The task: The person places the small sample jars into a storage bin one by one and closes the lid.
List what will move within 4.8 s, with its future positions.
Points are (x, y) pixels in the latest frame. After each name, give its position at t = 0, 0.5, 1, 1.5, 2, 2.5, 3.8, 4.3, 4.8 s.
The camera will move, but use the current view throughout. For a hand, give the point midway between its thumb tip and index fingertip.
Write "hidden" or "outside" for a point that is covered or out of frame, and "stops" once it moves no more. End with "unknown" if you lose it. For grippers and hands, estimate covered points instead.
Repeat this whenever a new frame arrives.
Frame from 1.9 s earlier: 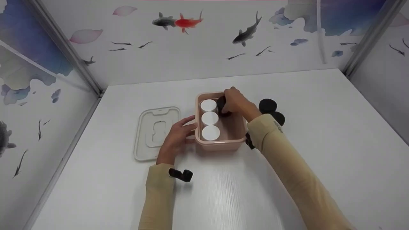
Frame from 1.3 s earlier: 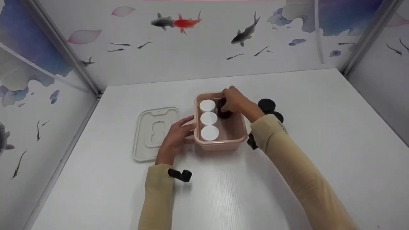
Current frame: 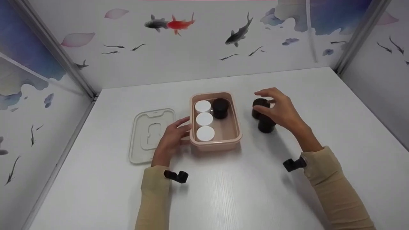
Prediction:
black jar: (267, 123) (267, 123) (267, 121) (267, 122) (267, 119) (261, 114) (229, 106) (223, 110) (220, 113)
right hand: (257, 102) (270, 111) (270, 116) (269, 119) (268, 115) (263, 110) (231, 103) (224, 107) (221, 112)

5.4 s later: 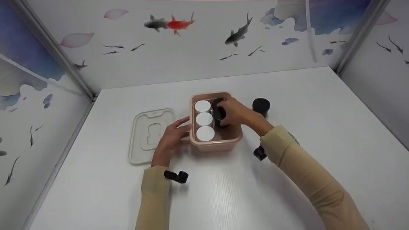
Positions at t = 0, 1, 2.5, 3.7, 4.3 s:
black jar: (261, 107) (261, 107) (261, 108) (250, 97) (235, 109)
right hand: (222, 117) (233, 106) (264, 105) (251, 94) (237, 106)

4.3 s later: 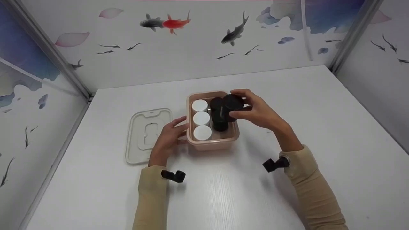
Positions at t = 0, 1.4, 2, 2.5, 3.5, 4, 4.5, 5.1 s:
black jar: (231, 107) (223, 125) (222, 126) (221, 128) stops
left hand: (191, 121) (192, 121) (192, 121) (191, 121) (191, 121) (189, 122) (162, 119) (133, 139)
right hand: (234, 105) (224, 123) (222, 125) (222, 130) (222, 132) (216, 130) (198, 116) (172, 128)

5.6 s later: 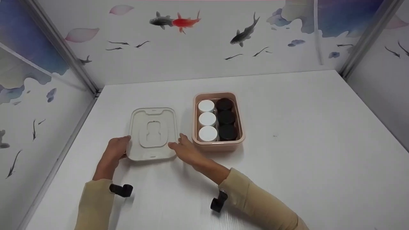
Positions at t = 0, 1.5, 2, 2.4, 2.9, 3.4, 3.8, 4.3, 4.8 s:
white plastic bin lid: (153, 134) (161, 135) (168, 125) (175, 123) (188, 115) (210, 110) (219, 110) (217, 112) (217, 115)
left hand: (134, 139) (154, 132) (175, 134) (161, 126) (170, 120) (188, 111) (199, 107) (198, 108) (198, 113)
right hand: (179, 139) (161, 113) (171, 111) (188, 104) (211, 95) (232, 92) (243, 95) (241, 100) (240, 103)

